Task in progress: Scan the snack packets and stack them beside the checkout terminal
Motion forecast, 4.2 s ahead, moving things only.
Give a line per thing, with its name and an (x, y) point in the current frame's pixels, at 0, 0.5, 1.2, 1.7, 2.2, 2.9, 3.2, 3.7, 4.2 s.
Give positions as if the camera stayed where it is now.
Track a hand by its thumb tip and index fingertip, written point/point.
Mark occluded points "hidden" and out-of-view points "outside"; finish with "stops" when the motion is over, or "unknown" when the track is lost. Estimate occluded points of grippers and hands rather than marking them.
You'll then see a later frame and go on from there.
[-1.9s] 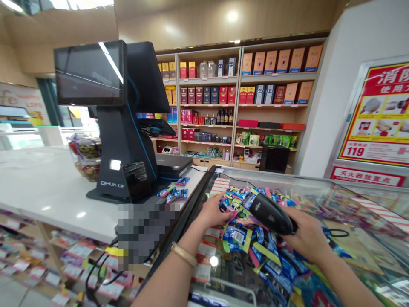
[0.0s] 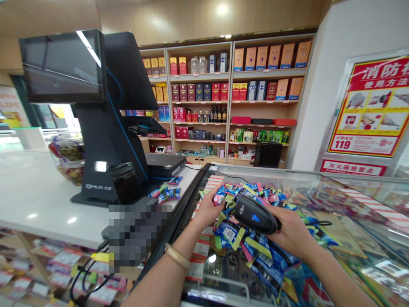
blue and pink snack packet: (219, 195) (169, 185) (157, 198) stops
blue and green snack packet: hidden hidden hidden (212, 200) (210, 197) (210, 183) (211, 184) (216, 185) (168, 185)
left hand: (224, 202)/(225, 184) (181, 182)/(177, 181) (174, 187)/(180, 180) (215, 204)/(213, 196) (216, 204)/(210, 196) (214, 188)/(210, 187) (216, 189)/(213, 185) (220, 191)/(217, 187) (179, 183)/(174, 182)
right hand: (266, 225)/(257, 216) (272, 222)/(261, 209) stops

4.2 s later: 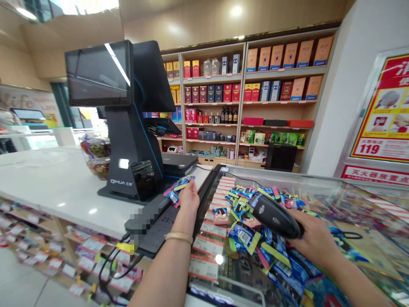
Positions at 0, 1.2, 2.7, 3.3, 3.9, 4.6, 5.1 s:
blue and pink snack packet: hidden (225, 211) (230, 199) (230, 200) (182, 181) (183, 183) (176, 185)
left hand: (192, 182)/(188, 180) (226, 226)/(232, 208) (230, 188)/(240, 187) (233, 191)/(234, 187) (183, 180)/(167, 178) (191, 179)/(183, 175) (239, 249)/(246, 223)
right hand: (289, 228)/(278, 214) (287, 227)/(278, 214) (281, 233)/(272, 220) (282, 233)/(272, 220) (285, 232)/(272, 220) (287, 231)/(277, 218) (286, 224)/(280, 212)

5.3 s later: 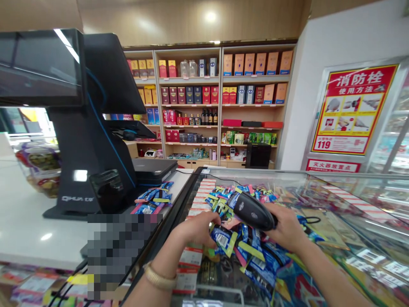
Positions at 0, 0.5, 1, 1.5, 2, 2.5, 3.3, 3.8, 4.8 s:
black handheld barcode scanner: (253, 212) (256, 211) (255, 218) (251, 222) (252, 221) (254, 218) (261, 205) (260, 205) (253, 212)
blue and green snack packet with barcode: (223, 239) (216, 203) (196, 183) (202, 194) (205, 196) (178, 198) (177, 202) stops
blue and green snack packet: hidden hidden hidden hidden hidden hidden (218, 210) (216, 208) (213, 198)
left hand: (214, 250)/(220, 229) (210, 205)/(214, 190) (188, 186)/(192, 186) (199, 187)/(203, 184) (201, 188)/(206, 190) (185, 194)/(185, 190) (222, 217)/(217, 203) (220, 214)/(218, 208) (210, 196)/(214, 198)
right hand: (261, 221)/(254, 209) (264, 219)/(257, 208) (262, 226)/(254, 214) (257, 231)/(250, 219) (257, 230)/(250, 218) (262, 227)/(254, 215) (266, 215)/(263, 203) (268, 215)/(264, 203) (260, 222)/(254, 210)

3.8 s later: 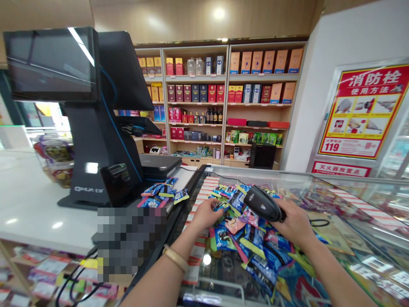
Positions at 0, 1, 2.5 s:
black handheld barcode scanner: (263, 204) (256, 210) (260, 211)
blue and green snack packet: (219, 206) (217, 195) (169, 191)
left hand: (223, 211)/(221, 205) (214, 193)/(218, 196) (217, 221)/(218, 206)
right hand: (271, 215)/(267, 202) (263, 220)/(257, 208) (266, 219)/(261, 208)

